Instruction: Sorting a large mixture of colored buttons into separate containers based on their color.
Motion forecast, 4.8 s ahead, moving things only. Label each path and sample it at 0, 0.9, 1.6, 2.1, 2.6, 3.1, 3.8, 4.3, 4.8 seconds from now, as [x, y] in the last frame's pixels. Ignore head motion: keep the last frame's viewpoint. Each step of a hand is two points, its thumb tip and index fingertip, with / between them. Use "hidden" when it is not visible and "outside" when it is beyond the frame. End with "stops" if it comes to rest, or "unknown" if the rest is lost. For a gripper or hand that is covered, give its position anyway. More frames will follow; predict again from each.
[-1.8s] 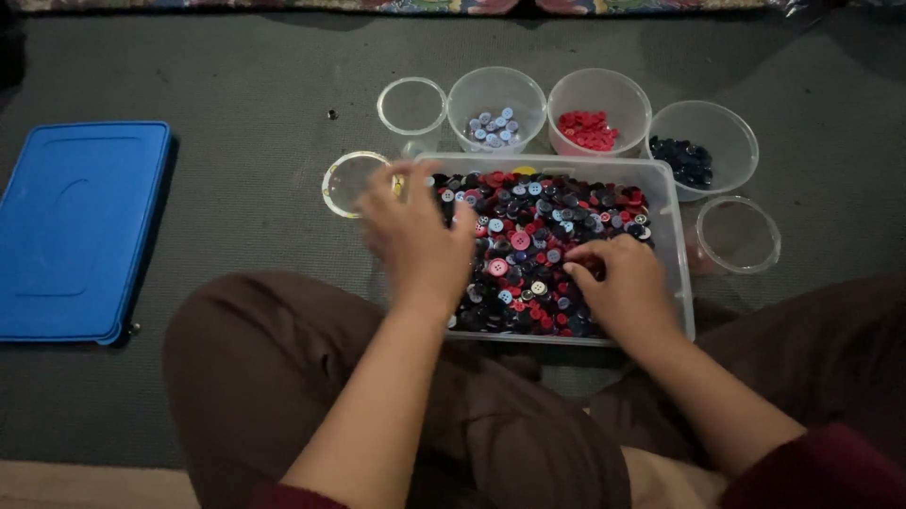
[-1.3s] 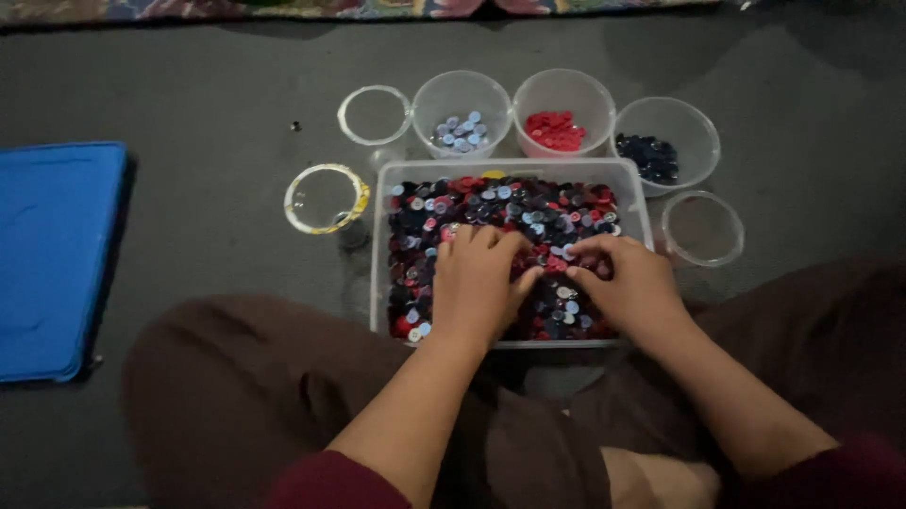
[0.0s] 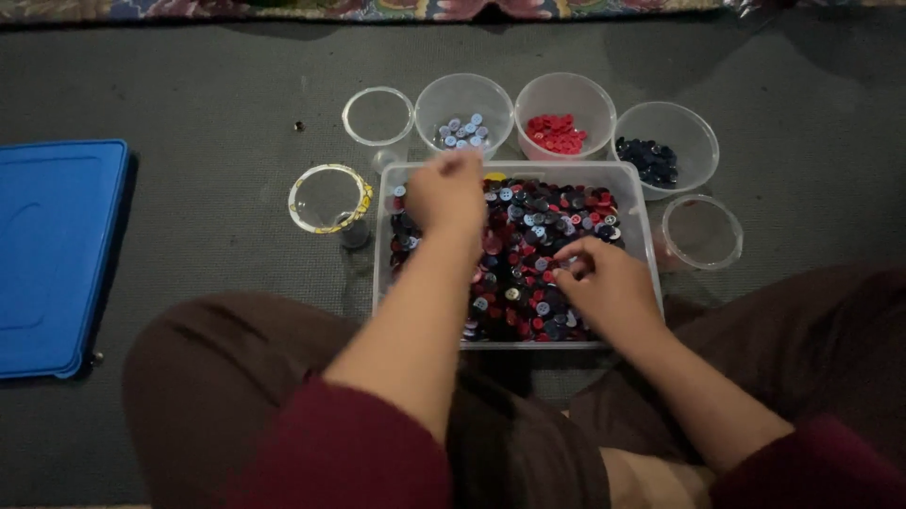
left hand: [476, 160]/[474, 163] [538, 259]/[543, 252] [496, 278]/[468, 234] [515, 309]/[518, 263] [493, 260]/[495, 235] [500, 264]/[501, 250] [538, 315]/[480, 254] [526, 319]/[481, 260] [511, 289]/[498, 282]
right hand: [558, 281]/[561, 267] [570, 272]/[568, 260] [531, 273]/[552, 243] [525, 301]/[538, 278] [545, 271]/[547, 255] [556, 266]/[556, 242] [544, 304]/[556, 267] [542, 305]/[551, 265] [557, 299]/[552, 283]

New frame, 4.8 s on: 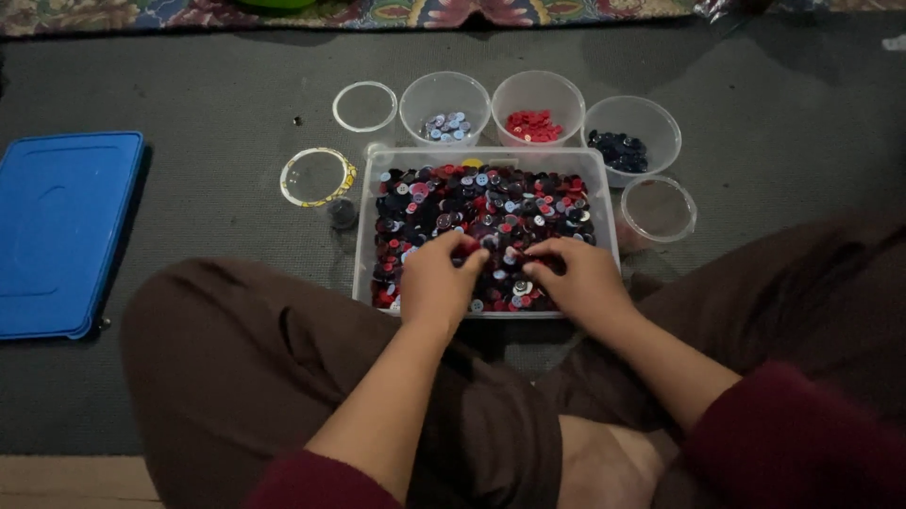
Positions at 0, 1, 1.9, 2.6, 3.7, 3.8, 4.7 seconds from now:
small red button: hidden [497, 230] [653, 216] hidden hidden hidden hidden
dark navy button: hidden hidden hidden hidden [517, 231] [517, 232] [574, 151]
left hand: [486, 258]/[477, 254] [507, 238]/[503, 244] [646, 189]/[632, 187] [483, 266]/[479, 263] [502, 235]/[504, 231] [502, 238]/[505, 234] [501, 247]/[498, 238]
right hand: [530, 271]/[527, 257] [515, 245]/[512, 231] [544, 265]/[552, 253] [516, 272]/[518, 262] [534, 239]/[535, 234] [530, 243]/[528, 237] [589, 148]/[566, 157]

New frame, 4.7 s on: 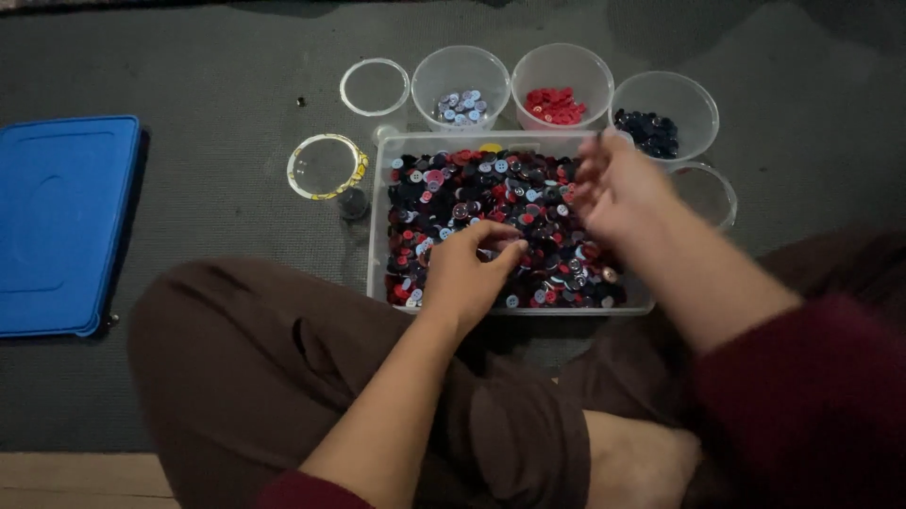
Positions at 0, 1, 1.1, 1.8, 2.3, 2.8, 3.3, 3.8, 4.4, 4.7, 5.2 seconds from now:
light blue button: hidden [509, 236] [512, 226] [500, 218] [490, 167] hidden hidden hidden hidden hidden hidden
dark navy button: hidden hidden hidden [538, 226] [549, 221] [570, 193] hidden hidden hidden hidden hidden
left hand: [518, 248]/[515, 236] [511, 251]/[509, 245] [516, 236]/[510, 223] [499, 225]/[497, 222] [490, 174]/[487, 173] [512, 254]/[510, 244] [516, 248]/[514, 246] [487, 226]/[483, 221] [483, 237]/[476, 219] [503, 257]/[454, 230] [532, 261]/[486, 215]
right hand: [615, 135]/[589, 145] [536, 251]/[532, 241] [540, 245]/[536, 233] [543, 231]/[544, 227] [551, 226]/[554, 222] [577, 197]/[573, 203] [685, 100]/[645, 106] [526, 261]/[538, 233] [551, 248]/[541, 233] [549, 277]/[566, 247] [501, 270]/[528, 238]

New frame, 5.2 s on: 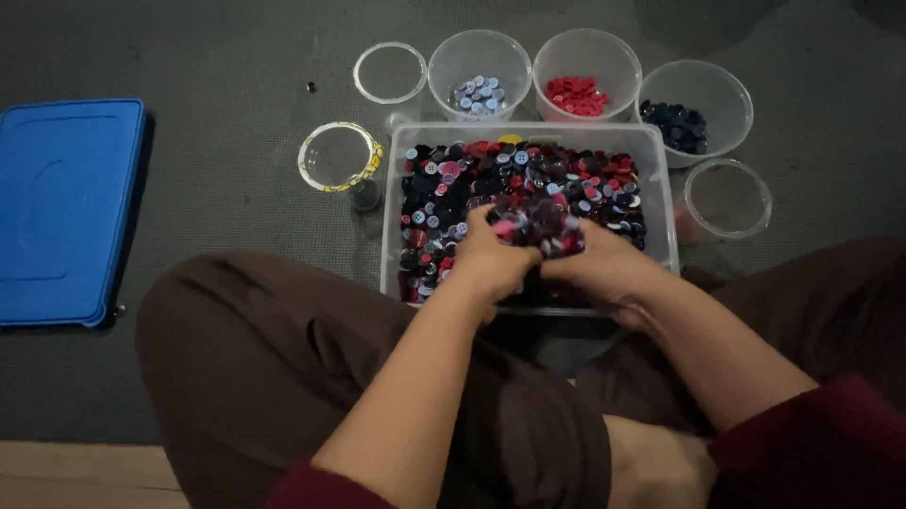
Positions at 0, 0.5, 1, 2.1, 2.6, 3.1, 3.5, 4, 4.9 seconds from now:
small black button: hidden hidden hidden hidden [511, 219] [309, 130] hidden hidden hidden
left hand: [544, 260]/[496, 211] [477, 209]/[452, 174] [484, 238]/[480, 220] [506, 243]/[506, 231] [513, 222]/[511, 229] [313, 132]/[306, 134] [460, 187]/[444, 165] [468, 214]/[460, 191] [381, 161]/[356, 147]
right hand: [512, 270]/[539, 236] [573, 228]/[581, 187] [593, 228]/[596, 210] [588, 179]/[586, 180] [512, 240]/[516, 231] [579, 244]/[575, 226] [602, 247]/[600, 220] [540, 215]/[538, 204] [536, 221]/[544, 198]

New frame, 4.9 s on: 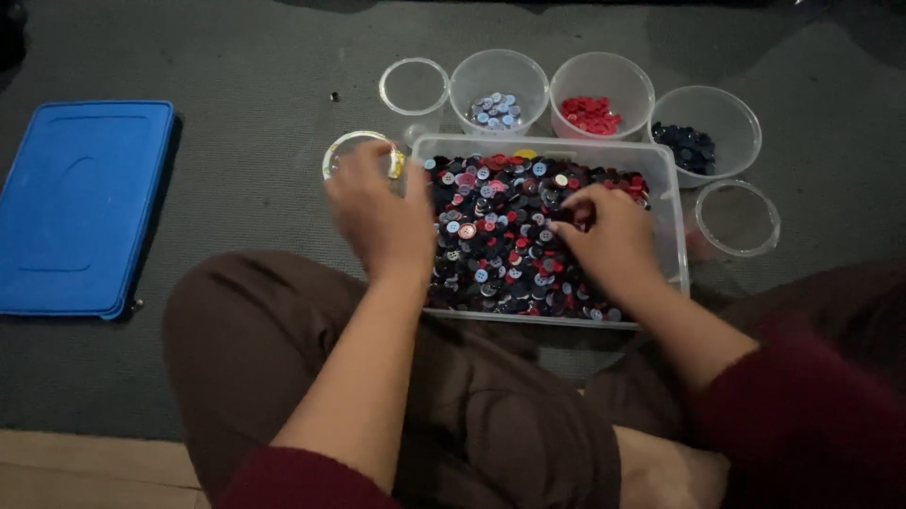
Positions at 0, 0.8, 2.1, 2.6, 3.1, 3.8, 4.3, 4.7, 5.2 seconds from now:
left hand: [414, 167]/[392, 152] [437, 156]/[433, 151] [539, 236]/[537, 220] [458, 162]/[461, 163] [441, 178]/[419, 145] [485, 232]/[466, 201] [490, 232]/[469, 201] [501, 217]/[493, 189] [502, 220]/[501, 195]
right hand: [557, 233]/[567, 211] [568, 246]/[576, 213] [590, 220]/[589, 213] [547, 261]/[535, 238] [539, 286]/[537, 218] [573, 265]/[569, 253] [566, 194]/[576, 182] [554, 208]/[561, 205] [552, 200]/[559, 191]

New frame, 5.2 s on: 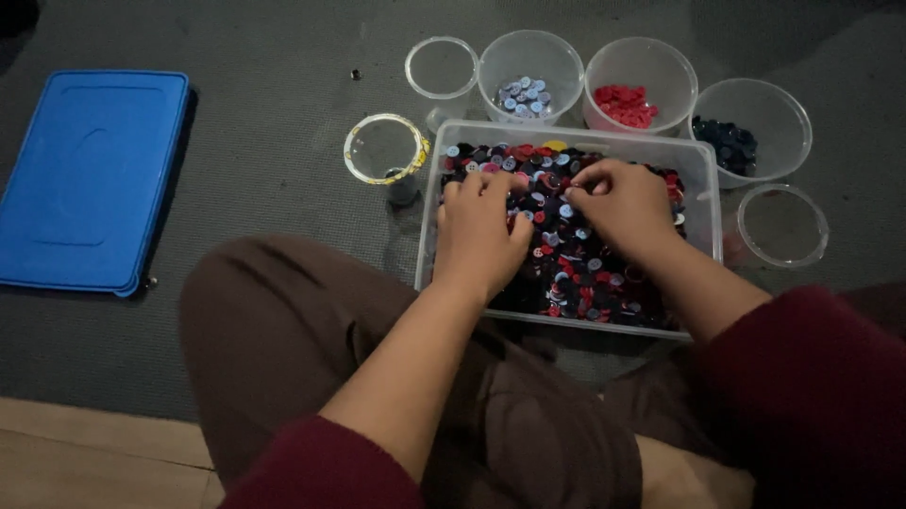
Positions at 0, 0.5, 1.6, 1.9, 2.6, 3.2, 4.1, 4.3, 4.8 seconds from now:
small black button: hidden [572, 212] [547, 209] [404, 129] hidden hidden hidden hidden hidden
left hand: [521, 219]/[521, 193] [564, 226]/[560, 206] [550, 226]/[551, 215] [401, 146]/[399, 139] [454, 242]/[457, 250] [441, 163]/[446, 150] [472, 257]/[471, 257] [479, 259]/[481, 249] [411, 153]/[390, 138]
right hand: [572, 199]/[580, 190] [579, 218]/[570, 205] [550, 300]/[552, 262] [579, 273]/[571, 253] [581, 259]/[573, 241] [520, 307]/[515, 291] [613, 259]/[602, 238] [632, 273]/[633, 243] [615, 286]/[620, 255]

